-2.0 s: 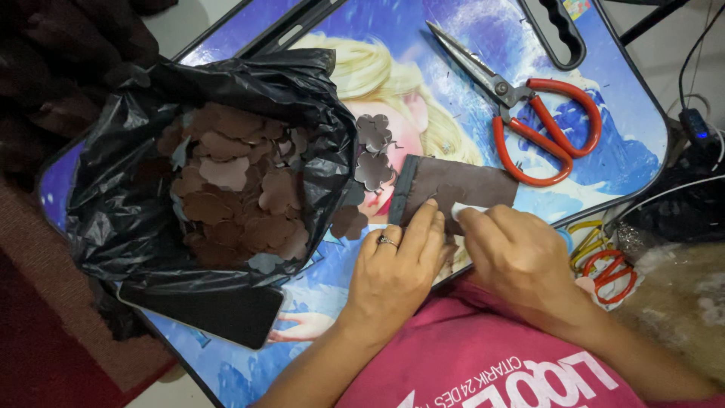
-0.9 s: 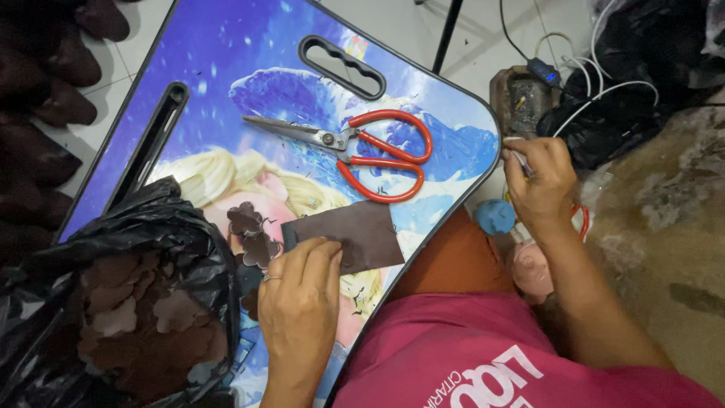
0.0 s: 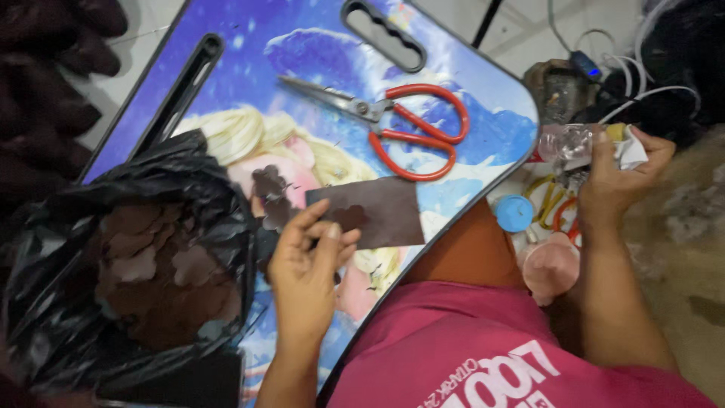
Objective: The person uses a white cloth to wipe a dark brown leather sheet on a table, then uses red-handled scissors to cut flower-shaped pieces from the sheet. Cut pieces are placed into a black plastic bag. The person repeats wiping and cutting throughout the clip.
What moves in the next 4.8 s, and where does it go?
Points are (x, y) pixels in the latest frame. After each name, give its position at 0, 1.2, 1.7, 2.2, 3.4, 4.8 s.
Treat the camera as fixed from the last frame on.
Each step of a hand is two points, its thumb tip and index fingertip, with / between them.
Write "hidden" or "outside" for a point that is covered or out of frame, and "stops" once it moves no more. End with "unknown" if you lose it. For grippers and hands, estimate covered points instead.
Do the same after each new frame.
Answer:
white cloth: (629, 147) (383, 233) (402, 228) (402, 229) (401, 198) (406, 235)
brown leather flower cutout: (350, 218) (366, 214) (370, 208) (371, 210) (372, 214) (376, 218)
clear bottle with yellow cap: (578, 144) (537, 155) hidden hidden hidden hidden
left hand: (335, 229)/(328, 204) (358, 230)/(361, 204) (368, 225)/(364, 206) (371, 226)/(349, 193) (374, 229)/(351, 201) (359, 234)/(362, 207)
right hand: (599, 126)/(627, 125) (399, 241)/(370, 225) (412, 235)/(387, 215) (415, 229)/(394, 211) (404, 204)/(382, 187) (416, 243)/(390, 226)

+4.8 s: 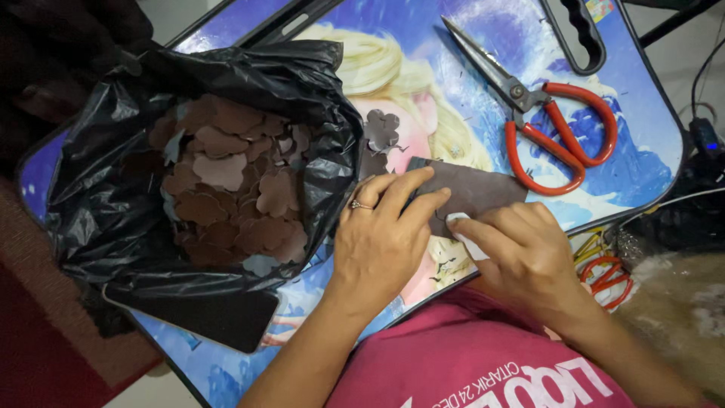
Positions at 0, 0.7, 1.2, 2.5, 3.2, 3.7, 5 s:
white cloth: (467, 236) (506, 246) (518, 219) (516, 214) (476, 220) (484, 226) (473, 213)
brown leather flower cutout: (452, 209) (447, 208) hidden (240, 181) stops
brown leather flower cutout: (373, 163) (373, 163) (373, 163) (455, 207) (456, 214) (462, 213) (455, 217)
left hand: (423, 218)/(442, 193) (437, 214)/(440, 188) (456, 221)/(457, 205) (440, 212)/(429, 188) (469, 274)/(454, 221) (471, 277)/(458, 224) (464, 269)/(453, 227)
right hand: (471, 247)/(456, 221) (499, 250)/(489, 229) (512, 198)/(516, 187) (521, 202)/(520, 187) (479, 230)/(473, 201) (478, 236)/(476, 205) (469, 221)/(463, 195)

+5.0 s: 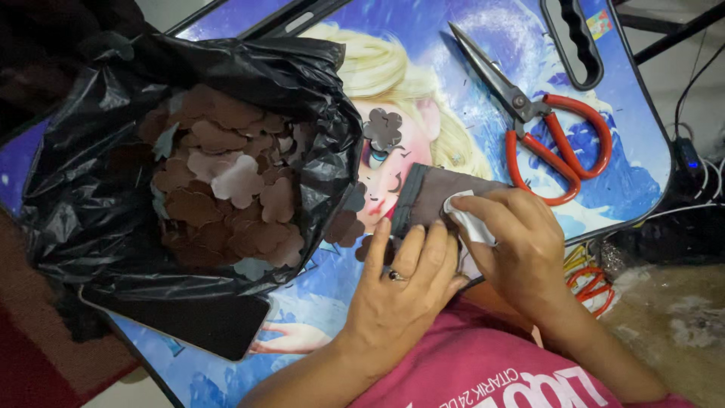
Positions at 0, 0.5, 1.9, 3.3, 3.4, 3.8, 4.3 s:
white cloth: (468, 221) (454, 234) (464, 246) (466, 261) (484, 250) (486, 254) (492, 251)
left hand: (457, 277)/(447, 235) (444, 272)/(447, 235) (446, 215)/(450, 176) (449, 205)/(450, 161) (449, 205)/(449, 161) (450, 205)/(451, 161) (450, 206)/(450, 172)
right hand: (463, 229)/(459, 203) (460, 232)/(444, 209) (470, 251)/(457, 222) (483, 275)/(458, 238) (489, 266)/(466, 231) (495, 262)/(473, 231) (498, 259)/(483, 230)

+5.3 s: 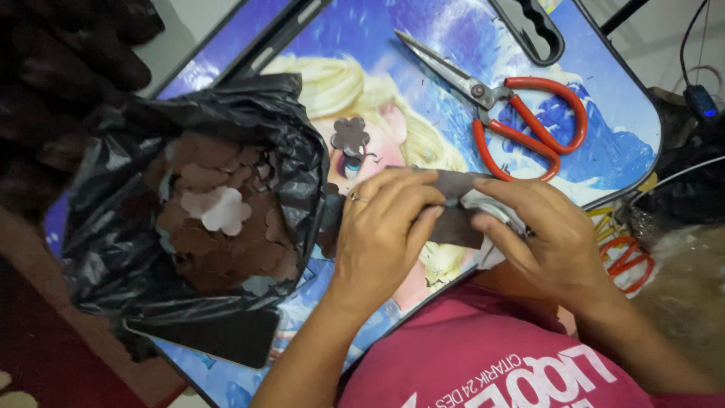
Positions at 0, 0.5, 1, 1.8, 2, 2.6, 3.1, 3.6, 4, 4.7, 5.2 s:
red-handled scissors: (496, 105) (496, 102) (539, 132) (523, 273) (502, 280) (505, 277) (501, 272) (507, 276) (502, 272) (497, 272) (510, 267)
brown leather flower cutout: (450, 206) (382, 169) (389, 174) (432, 220) (449, 233) (456, 235) (453, 236) (452, 236) (450, 234) stops
left hand: (433, 212)/(430, 201) (380, 178)/(361, 141) (383, 180)/(375, 144) (428, 234)/(418, 193) (441, 243)/(433, 193) (452, 248)/(446, 199) (447, 244)/(442, 195) (447, 244)/(439, 193) (445, 242)/(438, 191) (431, 233)/(423, 180) (435, 237)/(431, 196)
right hand: (485, 222)/(487, 185) (522, 153)/(542, 118) (558, 171)/(581, 139) (505, 334)/(497, 243) (485, 335)/(490, 285) (491, 336)/(475, 257) (490, 333)/(487, 248) (498, 340)/(467, 243) (494, 334)/(479, 240) (489, 331)/(488, 267) (495, 324)/(489, 265)

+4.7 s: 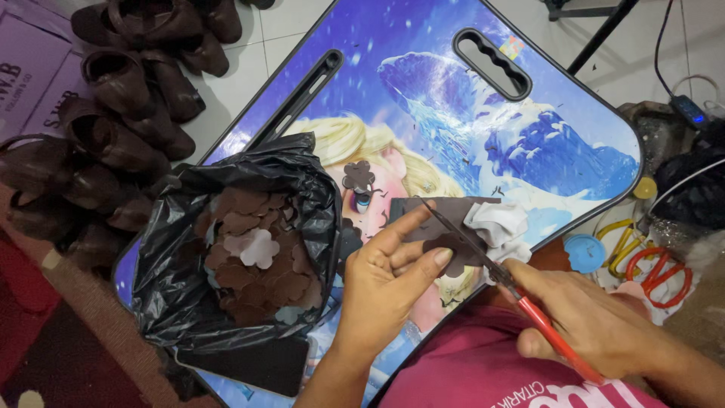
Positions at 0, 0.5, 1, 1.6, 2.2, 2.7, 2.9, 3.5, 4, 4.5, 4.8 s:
red-handled scissors: (511, 289) (523, 283) (517, 291) (525, 294) (521, 288) (521, 290) (520, 290) (520, 291) (521, 289) (520, 298) (520, 299)
brown leather flower cutout: (453, 254) (457, 254) (469, 262) (471, 259) (462, 254) (471, 263) (470, 263) (462, 262) (449, 253) (459, 258) (458, 259)
left hand: (442, 256)/(430, 209) (446, 260)/(439, 223) (463, 268)/(453, 233) (465, 263)/(459, 236) (457, 259)/(447, 230) (466, 268)/(451, 226) (465, 269)/(450, 225) (458, 265)/(436, 212) (450, 257)/(440, 219) (464, 268)/(440, 218) (462, 269)/(441, 217)
right hand: (514, 351)/(509, 288) (519, 343)/(509, 286) (516, 350)/(502, 263) (524, 356)/(510, 286) (518, 346)/(511, 292) (520, 352)/(514, 300) (520, 354)/(504, 282) (521, 347)/(519, 300) (522, 349)/(507, 292) (525, 360)/(496, 284) (525, 359)/(496, 285)

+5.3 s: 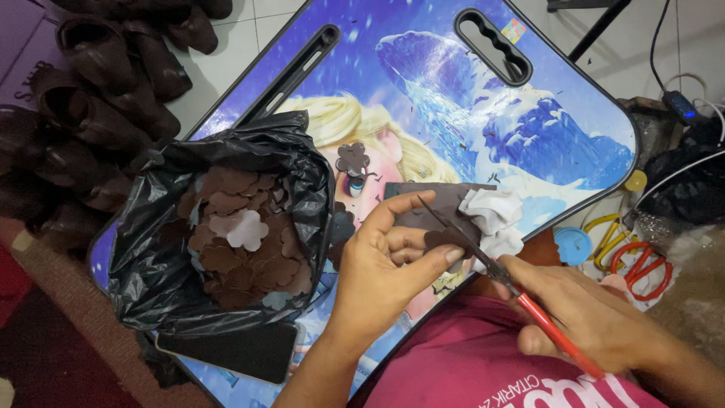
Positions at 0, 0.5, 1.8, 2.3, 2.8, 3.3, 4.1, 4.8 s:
red-handled scissors: (511, 287) (513, 289) (510, 289) (512, 286) (514, 288) (512, 283) (513, 285) (524, 247)
brown leather flower cutout: (450, 244) (451, 242) (446, 241) (454, 241) (456, 245) (463, 248) (466, 252) (456, 235)
left hand: (451, 254)/(430, 200) (451, 254)/(431, 202) (440, 247)/(420, 194) (447, 244)/(430, 206) (452, 245)/(435, 213) (459, 250)/(442, 215) (468, 259)/(454, 235) (455, 242)/(446, 221)
right hand: (514, 347)/(504, 293) (522, 350)/(490, 274) (516, 346)/(502, 282) (525, 345)/(482, 285) (529, 348)/(481, 284) (522, 346)/(485, 286) (522, 346)/(481, 277) (539, 307)/(509, 285)

